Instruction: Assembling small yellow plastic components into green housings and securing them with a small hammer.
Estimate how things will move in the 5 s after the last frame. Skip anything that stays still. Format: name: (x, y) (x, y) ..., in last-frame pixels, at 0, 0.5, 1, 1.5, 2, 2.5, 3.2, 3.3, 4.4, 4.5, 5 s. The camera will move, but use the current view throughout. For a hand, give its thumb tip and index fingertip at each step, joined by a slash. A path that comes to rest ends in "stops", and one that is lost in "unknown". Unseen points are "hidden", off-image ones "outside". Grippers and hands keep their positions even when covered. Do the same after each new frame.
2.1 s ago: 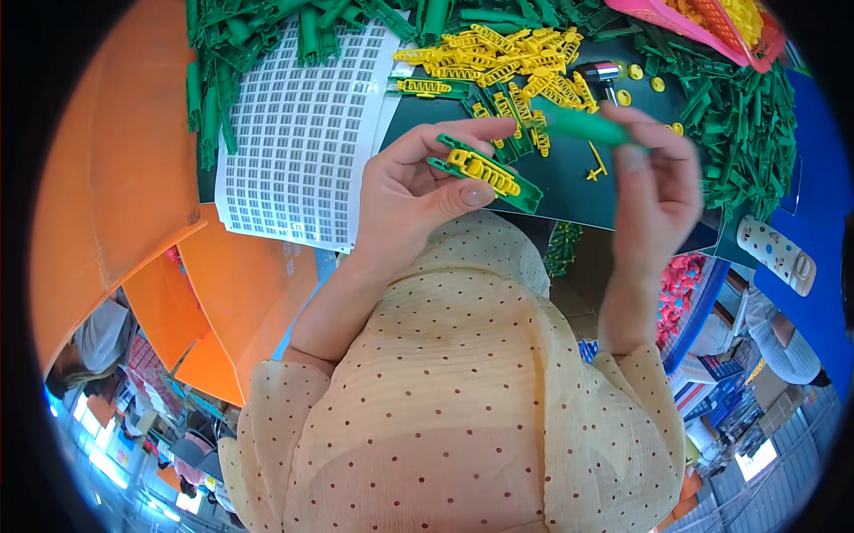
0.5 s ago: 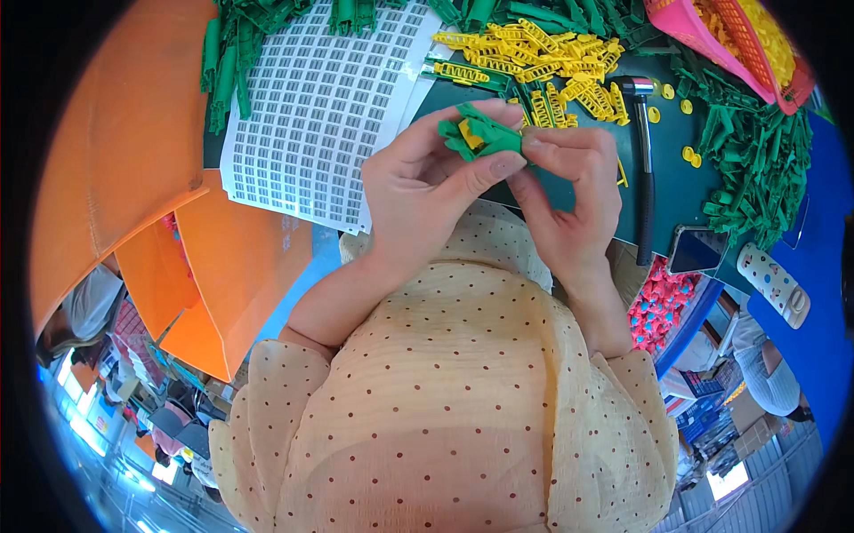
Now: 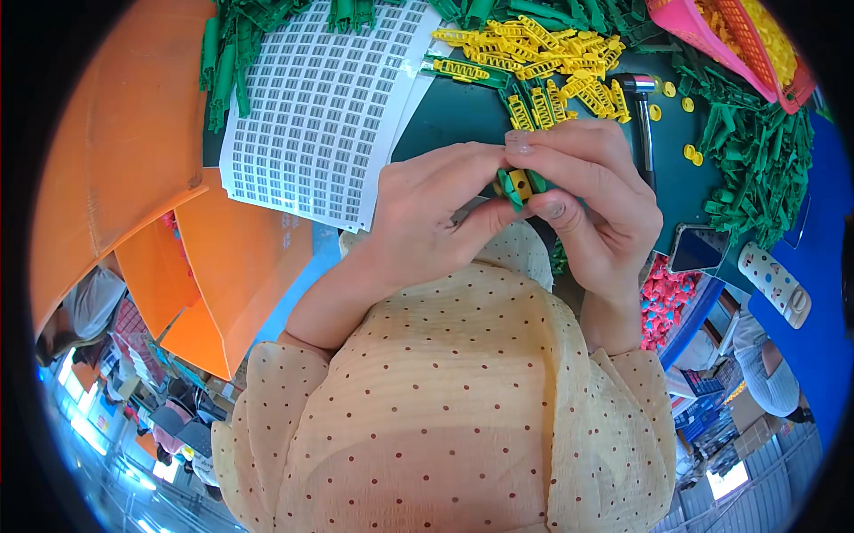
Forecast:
green housing with yellow insert: (514, 187) (511, 190) (508, 190) (509, 200) (480, 152) (505, 168) stops
green housing cover: (536, 181) (537, 185) (524, 179) (506, 190) (475, 145) (503, 164) hidden hidden hidden hidden hidden
round yellow end cap: (689, 151) (689, 151) (689, 151) (689, 151) (689, 151) (680, 144) (527, 156) (525, 157) (515, 169) (517, 169) (516, 163)
left hand: (508, 203)/(515, 163) (499, 213)/(503, 167) (502, 208)/(511, 167) (522, 221)/(508, 174) (502, 179)/(496, 142) (521, 188)/(535, 144) (508, 174)/(524, 141) stops
right hand: (515, 206)/(511, 156) (514, 206)/(515, 163) (527, 208)/(540, 173) (519, 207)/(529, 166) (677, 153)/(683, 141) (675, 147)/(679, 145) (528, 176)/(534, 150) (527, 176)/(533, 149) (513, 189)/(519, 154) (514, 187)/(521, 155) (606, 152)/(629, 119)

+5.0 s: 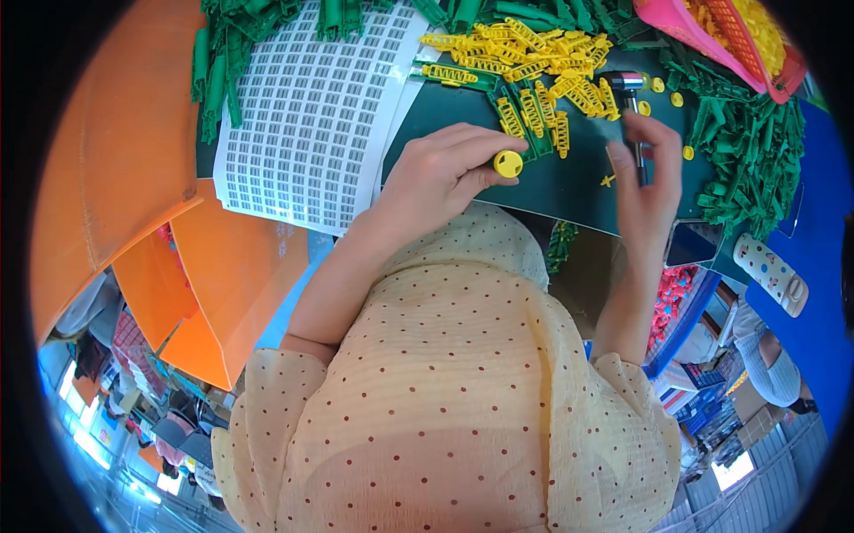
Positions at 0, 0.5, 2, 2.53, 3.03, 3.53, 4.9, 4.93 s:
small hammer with black handle: (639, 153) (659, 184) (642, 146) stops
green housing with yellow insert: (499, 165) (504, 146) (515, 152) hidden hidden hidden hidden hidden
round yellow end cap: (508, 164) (513, 144) (475, 132) hidden hidden hidden hidden hidden
green housing with yellow insert: (452, 76) (452, 76) (452, 76) (452, 76) (464, 100) (505, 152) (498, 149) (496, 148)
green housing cover: hidden hidden hidden hidden (702, 144) (642, 121) (522, 144) (520, 146)
left hand: (498, 172)/(519, 146) (504, 159)/(523, 126) (512, 167)/(510, 121) (431, 88)/(433, 58) (435, 123)/(433, 85) (484, 169)/(488, 112) (487, 170)/(481, 113) (485, 168)/(479, 112)
right hand: (598, 150)/(620, 117) (640, 172)/(625, 159) (547, 188)/(558, 143) (615, 245)/(618, 209) (692, 137)/(705, 134) (649, 152)/(660, 121) (540, 190)/(547, 147) (538, 191)/(544, 147)

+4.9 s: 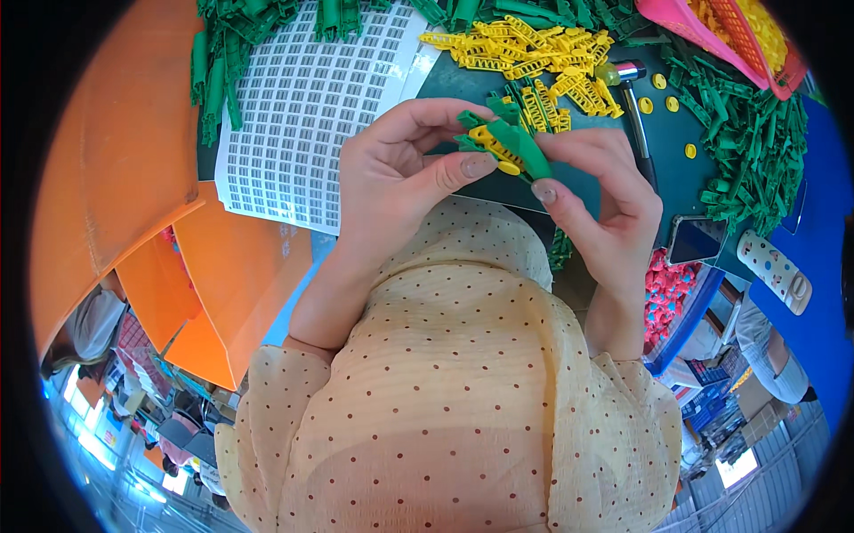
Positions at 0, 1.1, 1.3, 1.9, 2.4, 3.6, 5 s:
green housing with yellow insert: (496, 148) (496, 150) (490, 152) (491, 150) (483, 142) (504, 179) (523, 181)
green housing cover: (520, 145) (529, 149) (514, 153) (511, 146) (504, 140) (526, 179) (520, 169)
left hand: (485, 168)/(479, 112) (475, 162)/(468, 108) (473, 157)/(464, 107) (473, 151)/(463, 106) (473, 149)/(460, 107) (492, 188)/(507, 144) (501, 199)/(511, 155)
right hand: (539, 190)/(545, 147) (533, 192)/(541, 149) (535, 192)/(536, 154) (525, 190)/(532, 151) (510, 186)/(517, 143) (506, 202)/(521, 145) (522, 195)/(540, 160)

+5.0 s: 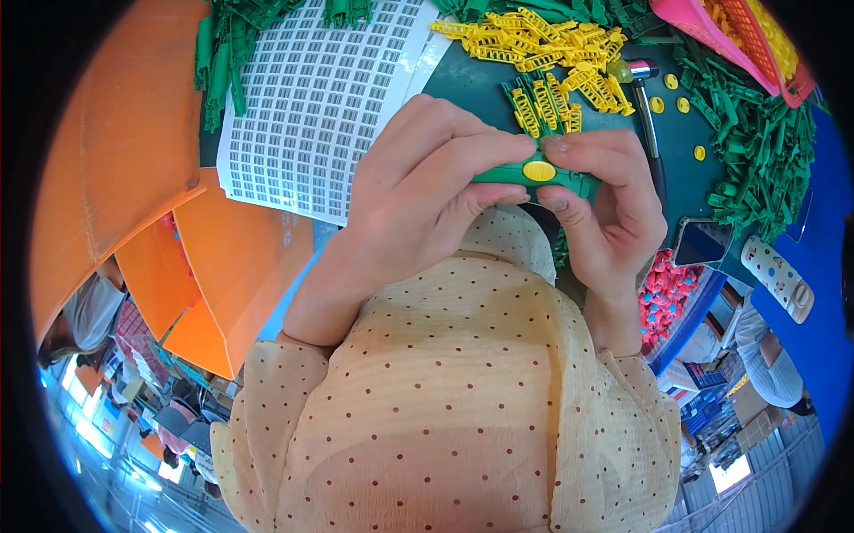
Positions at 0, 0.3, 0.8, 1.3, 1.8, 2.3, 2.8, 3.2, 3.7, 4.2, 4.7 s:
small hammer with black handle: (653, 144) (653, 144) (653, 144) (653, 144) (653, 144) (653, 144) (653, 144) (653, 144) (651, 136) (631, 181) (638, 190)
green housing with yellow insert: (534, 175) (513, 177) (504, 166) (504, 148) stops
green housing cover: (531, 163) (508, 168) (500, 162) (502, 144) (511, 147) hidden hidden hidden hidden hidden hidden
round yellow end cap: (657, 105) (657, 105) (657, 105) (658, 106) (543, 145) (526, 145) (520, 148) stops
left hand: (510, 193)/(523, 148) (530, 212)/(526, 150) (524, 189)/(521, 142) (507, 161)/(520, 126) (509, 163)/(520, 131) (503, 161)/(516, 129) (502, 162)/(516, 130) (502, 161)/(517, 131) (504, 159)/(526, 132) stops
right hand: (532, 189)/(551, 154) (531, 196)/(536, 146) (537, 170)/(545, 128) (659, 116)/(664, 93) (542, 160)/(537, 128) (519, 167)/(523, 129) (517, 167)/(519, 132) (518, 171)/(517, 130) (646, 138)/(657, 126) (617, 197)/(608, 177) (628, 201)/(632, 165)

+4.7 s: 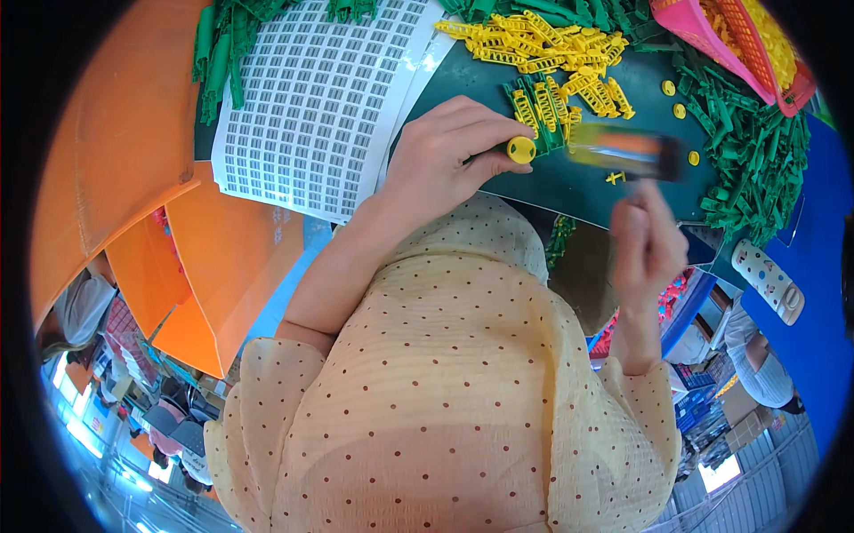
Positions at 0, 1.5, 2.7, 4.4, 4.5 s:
small hammer with black handle: (635, 195) (657, 150) stops
green housing with yellow insert: (523, 111) (529, 112) (514, 145) (495, 130) (494, 130)
green housing cover: hidden hidden (642, 125) (521, 132) (519, 133)
left hand: (505, 158)/(527, 132) (493, 134)/(493, 120) (515, 165)/(521, 123) (492, 148)/(485, 106) (492, 149)/(485, 107)
right hand: (625, 204)/(630, 170) (532, 160)/(544, 146) (649, 140)/(652, 103) (524, 172)/(538, 131) (524, 172)/(537, 131)

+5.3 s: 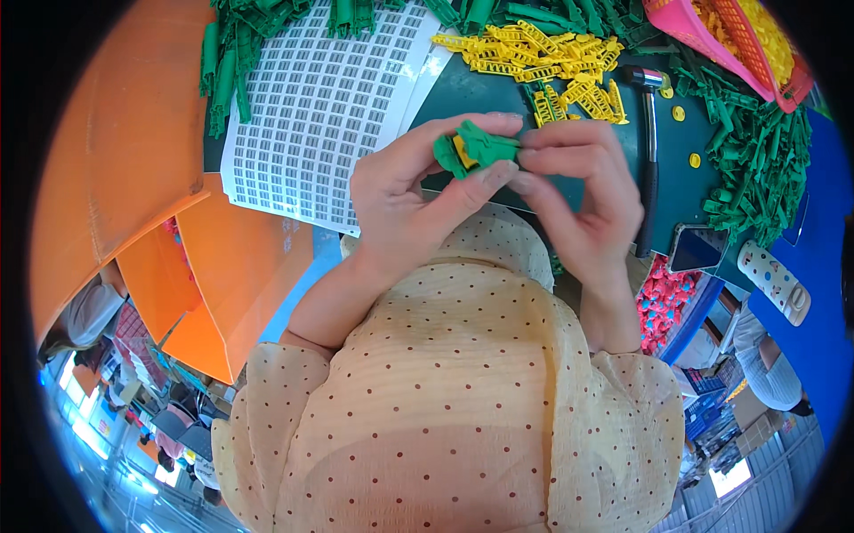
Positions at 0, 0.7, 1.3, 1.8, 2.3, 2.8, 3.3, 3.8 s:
green housing with yellow insert: (466, 152) (524, 200) (531, 174) (521, 197) (507, 189) (505, 157) (515, 162) (514, 154)
green housing cover: (488, 144) (549, 195) (533, 161) (518, 187) (499, 187) (500, 154) (511, 158) (512, 151)
round yellow end cap: (678, 113) (678, 113) (678, 113) (678, 113) (678, 113) (678, 113) (682, 115) (528, 155)
left hand: (501, 173)/(499, 117) (508, 218)/(508, 175) (503, 204)/(511, 152) (511, 222)/(510, 173) (513, 212)/(512, 155) (520, 186)/(504, 149) (518, 172)/(517, 143) (509, 167)/(518, 138)
right hand: (510, 179)/(534, 154) (522, 225)/(524, 169) (570, 195)/(580, 155) (525, 207)/(543, 169) (541, 186)/(477, 198) (666, 137)/(669, 127) (673, 123)/(680, 115) (524, 171)/(536, 142)

